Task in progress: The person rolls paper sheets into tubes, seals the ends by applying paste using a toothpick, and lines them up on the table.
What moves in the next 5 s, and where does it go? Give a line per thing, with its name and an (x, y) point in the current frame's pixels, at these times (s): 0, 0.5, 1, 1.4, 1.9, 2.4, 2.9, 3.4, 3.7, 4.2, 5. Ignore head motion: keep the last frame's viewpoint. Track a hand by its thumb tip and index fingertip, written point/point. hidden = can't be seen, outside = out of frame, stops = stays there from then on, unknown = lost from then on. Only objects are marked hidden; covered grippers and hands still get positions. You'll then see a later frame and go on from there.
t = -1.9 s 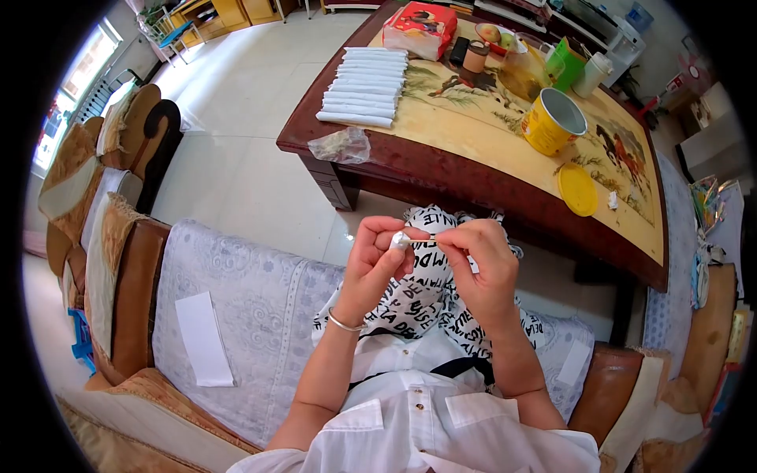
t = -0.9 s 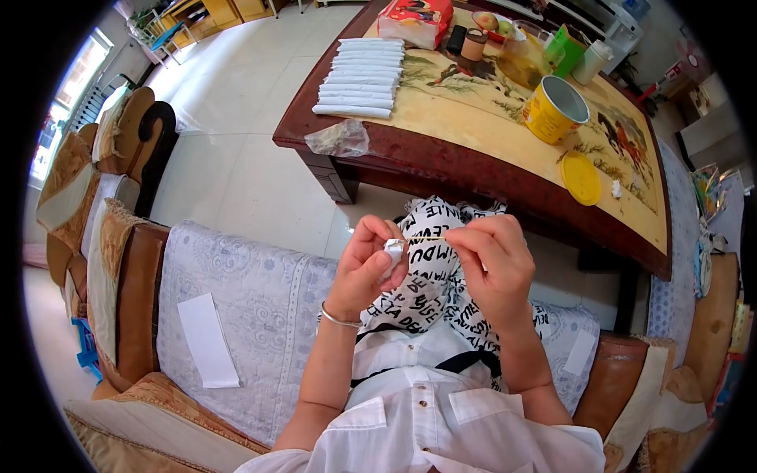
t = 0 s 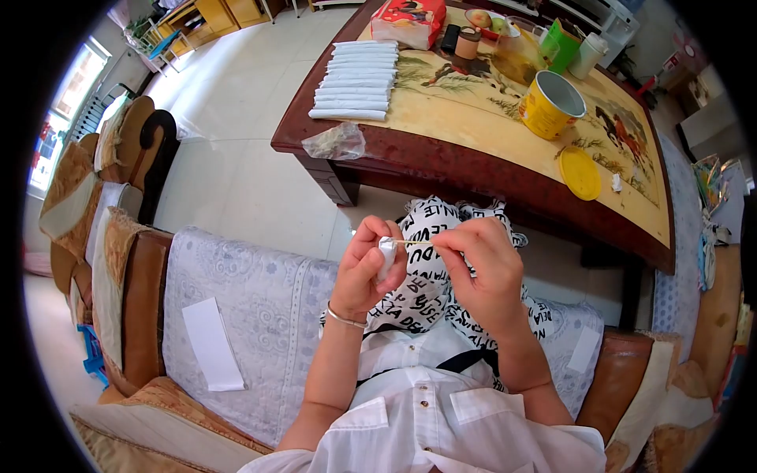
wooden toothpick: (413, 241) (407, 240) (396, 238) (414, 231) (410, 231) (410, 232) (419, 237) (410, 247) (402, 250) (411, 224) (415, 243)
left hand: (375, 250)/(384, 235) (375, 246)/(386, 234) (378, 244)/(391, 233) (375, 242)/(389, 230) (374, 240)/(391, 224) (372, 242)/(385, 228) (375, 249)/(384, 237) (364, 231)/(376, 223) (368, 227)/(381, 216) (380, 230)/(393, 219) (379, 244)/(387, 234)
right hand: (442, 248)/(443, 241) (438, 246)/(439, 239) (427, 244)/(430, 240) (441, 242)/(444, 236) (438, 244)/(440, 239) (436, 246)/(440, 239) (444, 246)/(448, 240) (436, 251)/(442, 246) (426, 252)/(431, 247) (437, 232)/(442, 229) (442, 254)/(444, 246)

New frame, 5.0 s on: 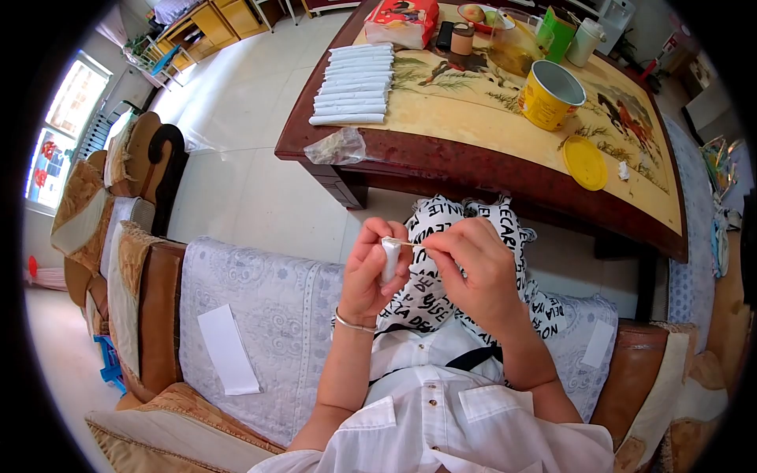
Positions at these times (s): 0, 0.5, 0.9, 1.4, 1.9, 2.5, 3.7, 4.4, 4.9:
short white paper tube: (390, 258) (388, 254) (393, 252) (400, 255) (394, 244) (395, 241) (383, 233) (385, 229) (377, 210)
wooden toothpick: (410, 244) (410, 241) hidden hidden hidden hidden hidden hidden (409, 184)
left hand: (376, 246)/(384, 235) (377, 244)/(384, 230) (377, 239)/(384, 228) (387, 239)/(393, 230) (379, 226)/(388, 218) (381, 228)/(387, 213) (363, 223)/(365, 210) (370, 230)/(360, 212) (348, 211)/(347, 204)
right hand: (438, 253)/(439, 245) (437, 249)/(438, 242) (418, 247)/(420, 240) (415, 245)/(416, 240) (417, 224)/(414, 220) unknown

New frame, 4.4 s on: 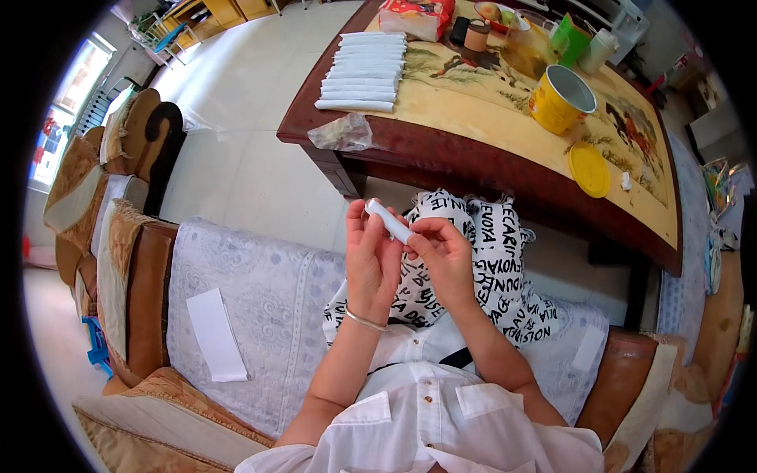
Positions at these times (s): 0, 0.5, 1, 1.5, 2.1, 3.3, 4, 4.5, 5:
short white paper tube: (390, 221) (383, 202) (384, 138) (377, 115) stops
wooden toothpick: hidden (421, 178) (409, 126) (400, 123) (390, 119) (546, 163) hidden hidden (664, 219)
clear plastic bag of paste: (341, 132) (341, 132) (341, 132) (348, 136) (312, 132) (507, 132) (516, 135) stops
left hand: (378, 221)/(368, 202) (355, 201)/(354, 192) (348, 145)/(343, 127) (330, 151)/(319, 138) (295, 144)/(289, 130) (478, 124)/(475, 121) (360, 81)/(361, 85) (512, 124)/(509, 120) (631, 188)/(632, 181)
right hand: (412, 240)/(412, 230) (403, 214)/(406, 207) (395, 147)/(402, 139) (385, 120)/(391, 111) (408, 127)/(405, 122) (537, 179)/(536, 174) (502, 120)/(502, 118) (588, 143)/(591, 140) (652, 214)/(654, 215)

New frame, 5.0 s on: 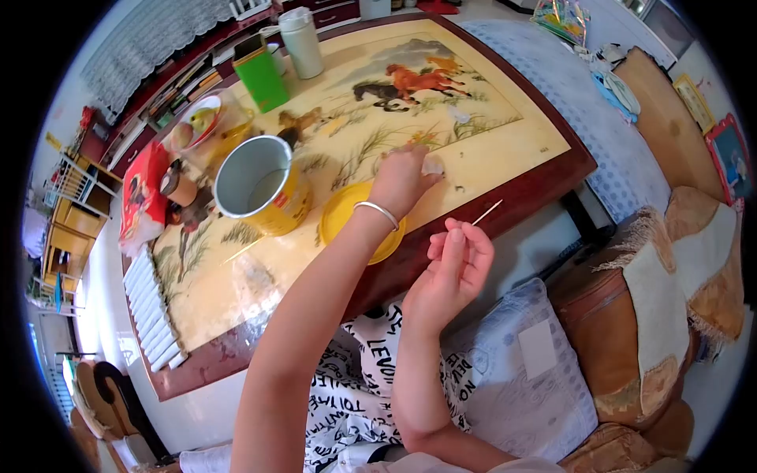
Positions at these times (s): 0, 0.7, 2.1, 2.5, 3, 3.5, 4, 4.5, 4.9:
wooden toothpick: (487, 213) (498, 214) (491, 214) (423, 210) (443, 200) (441, 201) (449, 204) (352, 176) (245, 155)
green rectangular tin: (260, 74) (260, 74) (260, 74) (260, 74) (260, 74) (256, 76) (286, 91) (323, 115) (269, 141)
left hand: (428, 177)/(425, 163) (437, 170)/(435, 163) (411, 127)/(412, 121) (241, 28)/(238, 28) (244, 41)/(239, 47) (243, 46)/(237, 57) (268, 58)/(268, 82) (306, 87)/(306, 84) (229, 320)/(227, 322)
right hand: (457, 235)/(464, 227) (475, 238)/(479, 231) (471, 240)/(477, 233) (408, 234)/(414, 229) (424, 220)/(428, 219) (425, 219)/(429, 217) (427, 228)/(433, 226) (413, 213)/(417, 205) (249, 200)/(255, 191)

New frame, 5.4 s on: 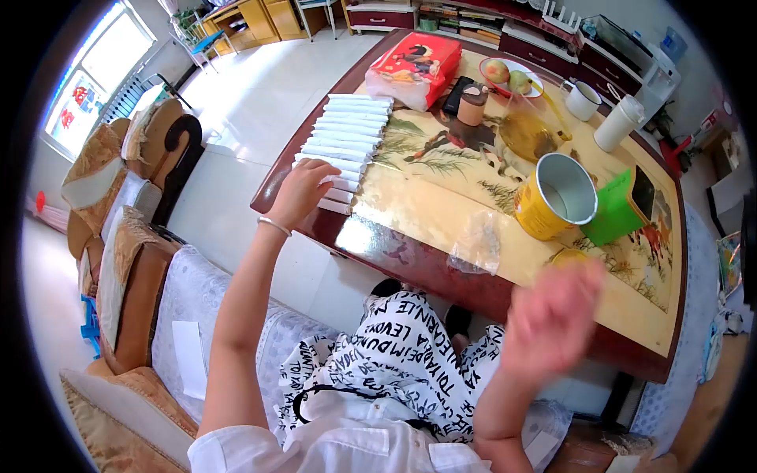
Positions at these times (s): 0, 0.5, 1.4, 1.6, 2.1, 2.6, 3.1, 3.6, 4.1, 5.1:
wooden toothpick: hidden hidden hidden hidden (497, 244) (491, 238) (508, 251) (504, 245) (488, 246) (479, 251)
long white paper tube: (337, 183) (334, 180) (422, 183) (450, 257) (459, 273) (445, 275) (456, 277) (454, 275) (464, 271) (459, 268)
left hand: (331, 178)/(335, 170) (340, 187)/(349, 179) (389, 147)/(414, 131) (439, 220)/(454, 217) (447, 245)/(453, 237) (448, 247)/(455, 239) (448, 245)/(455, 237) (451, 246)/(459, 238) (461, 259)/(469, 245) (460, 266)/(464, 245)
right hand: (600, 310)/(604, 303) (597, 462)/(617, 443) (554, 234)/(553, 231) (527, 247)/(529, 248) (512, 250)/(514, 251) (509, 248)/(511, 247) (519, 253)/(520, 254) (519, 252)/(519, 253) (505, 255)/(507, 250) (501, 260)/(504, 253)

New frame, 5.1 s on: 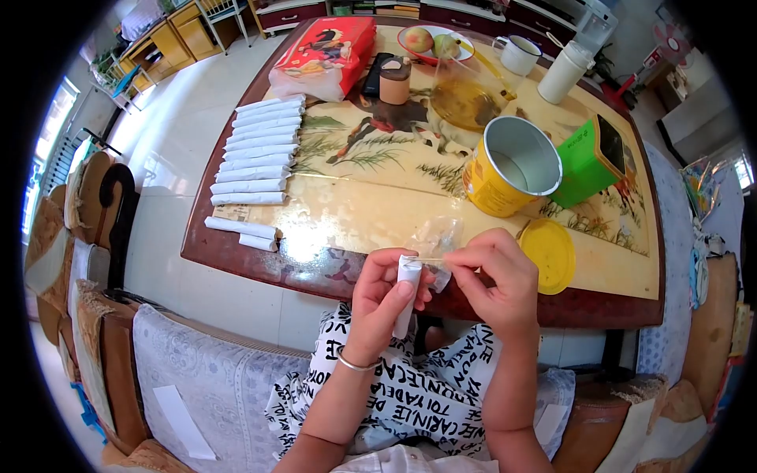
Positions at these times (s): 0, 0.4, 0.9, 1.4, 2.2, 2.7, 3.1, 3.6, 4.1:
wooden toothpick: (428, 260) (432, 259) (460, 248) (453, 255) (456, 241) (446, 233) (446, 223) (428, 257) (431, 267)
clear plastic bag of paste: (439, 248) (439, 248) (439, 248) (439, 261) (442, 237) (440, 229) (431, 228) stops
left hand: (409, 284)/(408, 255) (409, 279)/(405, 251) (394, 256)/(396, 242) (394, 257)/(398, 244) (397, 257)/(399, 246) (397, 258)/(398, 246) (400, 260)/(400, 245) (408, 279)/(406, 250) (406, 284)/(405, 253)
right hand: (458, 264)/(459, 257) (460, 267)/(461, 257) (478, 251)/(481, 249) (470, 254)/(472, 254) (474, 246)/(477, 247) (465, 241)/(466, 243) (465, 237)/(468, 236) (452, 262)/(455, 255) (457, 268)/(458, 261)

